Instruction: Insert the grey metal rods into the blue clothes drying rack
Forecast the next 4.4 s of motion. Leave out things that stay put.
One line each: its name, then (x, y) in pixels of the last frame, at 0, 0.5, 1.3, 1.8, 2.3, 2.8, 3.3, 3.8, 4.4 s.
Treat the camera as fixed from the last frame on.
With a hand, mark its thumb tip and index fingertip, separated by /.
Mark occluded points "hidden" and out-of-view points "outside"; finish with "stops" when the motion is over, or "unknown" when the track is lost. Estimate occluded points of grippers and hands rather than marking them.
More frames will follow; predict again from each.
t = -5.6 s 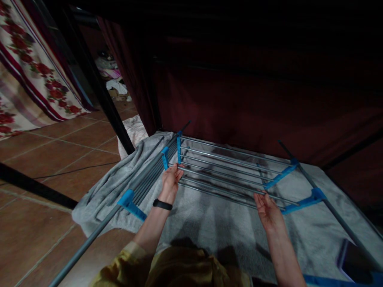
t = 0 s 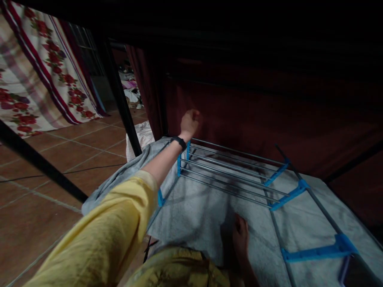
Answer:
grey metal rod: hidden hidden (175, 133) (235, 153) (224, 196) (218, 211) (224, 210) stops
right hand: (234, 226)/(233, 217) (231, 224)/(229, 217) (230, 222)/(226, 217) (231, 223)/(227, 216) (243, 215)/(242, 213) (264, 217)/(265, 218) (264, 226)/(264, 226) (262, 227)/(261, 228) (259, 225)/(258, 226)

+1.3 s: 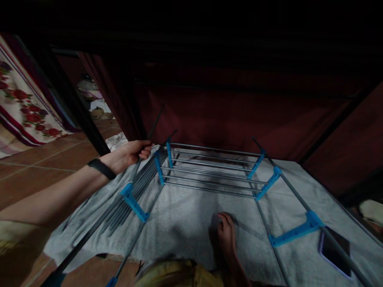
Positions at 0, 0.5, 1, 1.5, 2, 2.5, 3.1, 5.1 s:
grey metal rod: (148, 142) (212, 153) (210, 197) (206, 214) (212, 211) (216, 212) (214, 211) (215, 206)
left hand: (150, 144)/(152, 145) (207, 172)/(205, 183) (189, 213)/(188, 216) (188, 218)/(189, 219) (171, 206)/(175, 205) (169, 202)/(166, 199) (175, 203)/(175, 201) (179, 198)/(177, 195)
right hand: (220, 222)/(216, 217) (221, 222)/(217, 217) (231, 212)/(230, 210) (249, 209)/(251, 210) (252, 218)/(252, 218) (251, 219)/(250, 220) (247, 218)/(247, 219) unknown

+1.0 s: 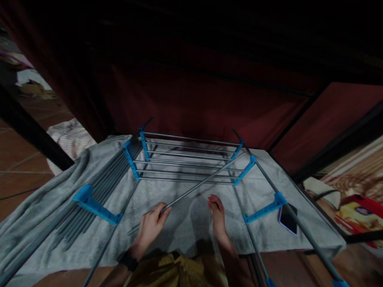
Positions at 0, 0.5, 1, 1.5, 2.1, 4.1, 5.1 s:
grey metal rod: (191, 190) (187, 206) (194, 202) (197, 203) (195, 202) (196, 197) (190, 200)
left hand: (169, 208)/(169, 211) (168, 213)/(169, 213) (149, 204)/(153, 202) (147, 199)/(142, 196) (154, 199)/(153, 197) (157, 194)/(156, 191) (166, 193)/(163, 194)
right hand: (211, 201)/(211, 199) (228, 196)/(230, 197) (230, 203)/(230, 204) (229, 205)/(228, 205) (226, 204)/(225, 205) unknown

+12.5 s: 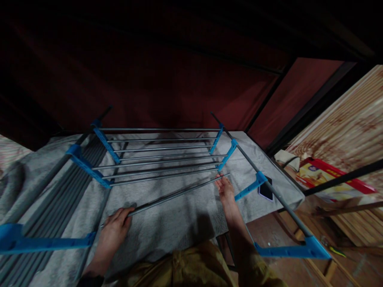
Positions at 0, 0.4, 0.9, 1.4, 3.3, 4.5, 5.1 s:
grey metal rod: (172, 195) (170, 197) (176, 197) (180, 194) (167, 196) stops
left hand: (129, 216)/(134, 211) (123, 216)/(128, 211) (117, 218)/(124, 210) (114, 213)/(116, 208) unknown
right hand: (220, 175)/(223, 177) (219, 178)/(221, 182) (218, 183)/(221, 187) (218, 186)/(220, 186) (217, 184)/(218, 185) (214, 187)/(215, 189) (211, 187)/(214, 191)

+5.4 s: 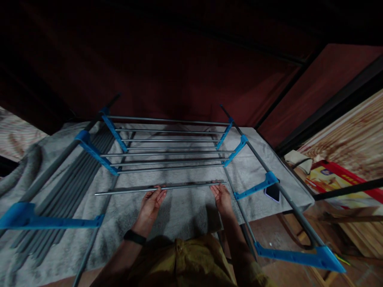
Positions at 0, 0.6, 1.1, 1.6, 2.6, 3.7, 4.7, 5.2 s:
grey metal rod: (166, 187) (174, 188) (177, 189) (173, 189) (179, 187) (182, 191) (173, 190) (171, 189)
left hand: (162, 190)/(156, 191) (169, 191)/(165, 189) (172, 189)/(167, 191) (172, 191)/(169, 190) (152, 187)/(152, 188) (116, 190)/(119, 189) (144, 185)/(140, 187) (152, 181)/(147, 181)
right hand: (219, 184)/(220, 186) (221, 185)/(221, 188) (219, 186)/(220, 188) (214, 187)/(216, 186) (208, 188)/(211, 188) unknown

